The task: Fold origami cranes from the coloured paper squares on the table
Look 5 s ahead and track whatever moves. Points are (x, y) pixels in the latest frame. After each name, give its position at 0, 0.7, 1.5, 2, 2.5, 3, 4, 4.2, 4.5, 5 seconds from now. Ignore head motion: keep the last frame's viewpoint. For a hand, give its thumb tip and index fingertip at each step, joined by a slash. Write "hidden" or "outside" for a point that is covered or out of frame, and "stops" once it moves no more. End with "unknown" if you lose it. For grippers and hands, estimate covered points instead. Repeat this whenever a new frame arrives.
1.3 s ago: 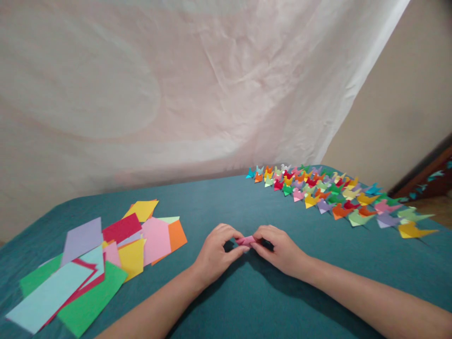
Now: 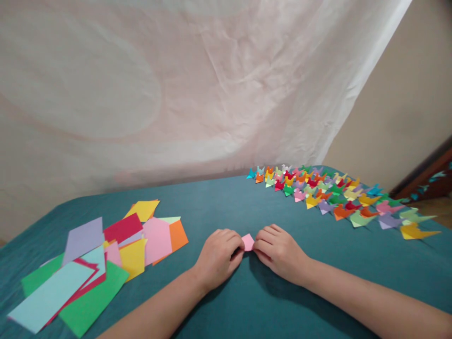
folded pink origami paper: (248, 242) (248, 242) (248, 242) (248, 241) (247, 240) (246, 239) (242, 231) stops
left hand: (242, 250)/(244, 252) (247, 251)/(247, 254) (245, 246)/(247, 251) (244, 244)/(246, 249) (250, 252)/(257, 247) (267, 289)/(256, 249) (255, 271)/(249, 239) stops
right hand: (256, 248)/(255, 252) (255, 246)/(256, 248) (258, 246)/(258, 250) (257, 245)/(257, 249) (257, 244)/(257, 247) (257, 244)/(257, 247) (259, 240)/(252, 240) (254, 234)/(250, 234) (250, 232)/(249, 234) (249, 234)/(249, 233)

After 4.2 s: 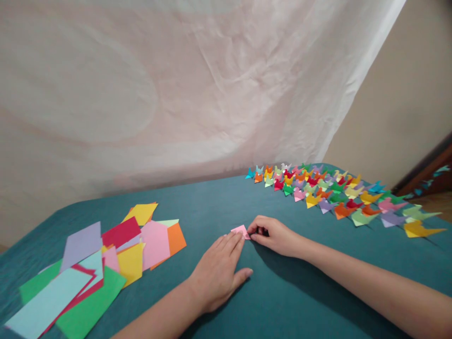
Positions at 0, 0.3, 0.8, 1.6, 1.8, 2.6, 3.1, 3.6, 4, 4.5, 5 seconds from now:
left hand: (252, 274)/(248, 240) (252, 274)/(248, 240) (253, 273)/(249, 238) (242, 235)/(241, 239) (241, 234)/(241, 239) (239, 234)/(240, 239) (240, 234)/(240, 239) (239, 234)/(242, 233) (239, 234)/(241, 234) (237, 233)/(240, 236) (244, 261)/(246, 241)
right hand: (253, 236)/(249, 237) (249, 235)/(248, 236) (248, 236)/(248, 235) (252, 236)/(249, 236) (253, 236)/(249, 236) (251, 234)/(251, 236) (250, 235)/(251, 235) (250, 236)/(249, 236) (252, 241)/(245, 240) (255, 246)/(247, 242) (253, 247)/(247, 242)

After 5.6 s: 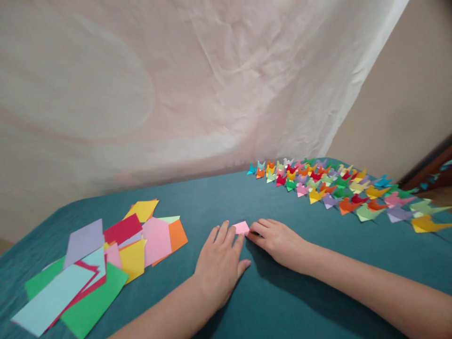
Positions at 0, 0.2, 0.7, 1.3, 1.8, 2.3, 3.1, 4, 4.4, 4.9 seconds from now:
left hand: (249, 261)/(245, 235) (249, 260)/(245, 234) (249, 261)/(242, 234) (250, 261)/(242, 235) (248, 258)/(242, 236) (246, 257)/(242, 236) (235, 245)/(236, 238) (237, 244)/(241, 239) (238, 238)/(240, 236) (236, 234)/(239, 231)
right hand: (256, 244)/(249, 238) (256, 242)/(248, 238) (256, 243)/(248, 237) (256, 245)/(245, 236) (260, 242)/(253, 238) (257, 241)/(244, 234) (257, 239)/(244, 237) (258, 236)/(248, 240) (264, 227)/(245, 226) (260, 230)/(243, 224)

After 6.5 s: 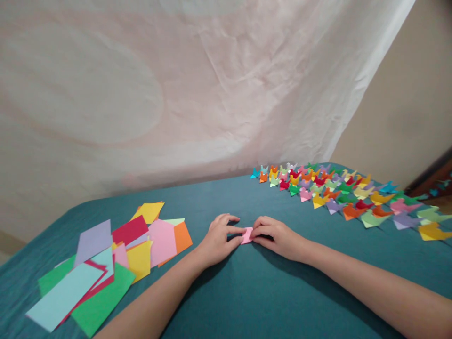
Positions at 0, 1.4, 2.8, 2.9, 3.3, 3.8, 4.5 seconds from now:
left hand: (242, 238)/(248, 232) (247, 238)/(248, 233) (247, 237)/(247, 232) (245, 237)/(247, 232) (246, 237)/(247, 232) (247, 238)/(247, 232) (245, 249)/(254, 240)

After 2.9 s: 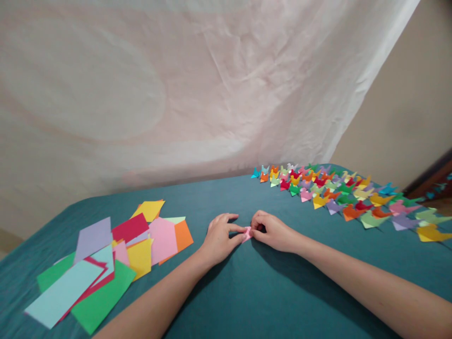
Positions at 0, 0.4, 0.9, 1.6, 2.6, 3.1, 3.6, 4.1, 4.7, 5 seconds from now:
left hand: (246, 235)/(248, 231) (248, 236)/(248, 231) (248, 237)/(248, 231) (246, 247)/(255, 239) (246, 252)/(252, 238) (245, 250)/(251, 240) (245, 252)/(251, 243) (245, 251)/(250, 240) (243, 255)/(247, 248) (243, 256)/(246, 250)
right hand: (253, 231)/(255, 235) (254, 232)/(255, 235) (253, 232)/(253, 234) (253, 232)/(254, 234) (253, 231)/(254, 227) (254, 230)/(255, 229) (261, 227)/(255, 228) (263, 244)/(251, 237) stops

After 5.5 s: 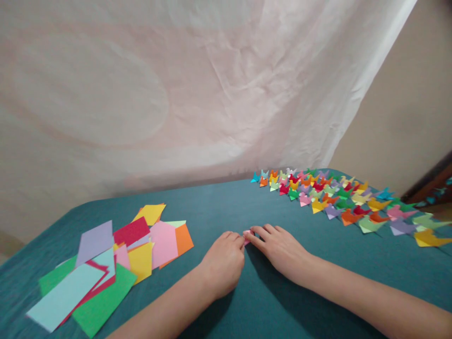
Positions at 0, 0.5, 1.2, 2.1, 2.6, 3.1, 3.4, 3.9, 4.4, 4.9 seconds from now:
left hand: (244, 259)/(249, 248) (244, 263)/(245, 257) unknown
right hand: (261, 243)/(248, 235) (260, 244)/(247, 235) (261, 244)/(247, 234) (259, 245)/(245, 236) (258, 239)/(248, 231) (251, 237)/(253, 231) (251, 239)/(253, 233) (251, 230)/(252, 226) (249, 230)/(255, 239) (249, 231)/(256, 240)

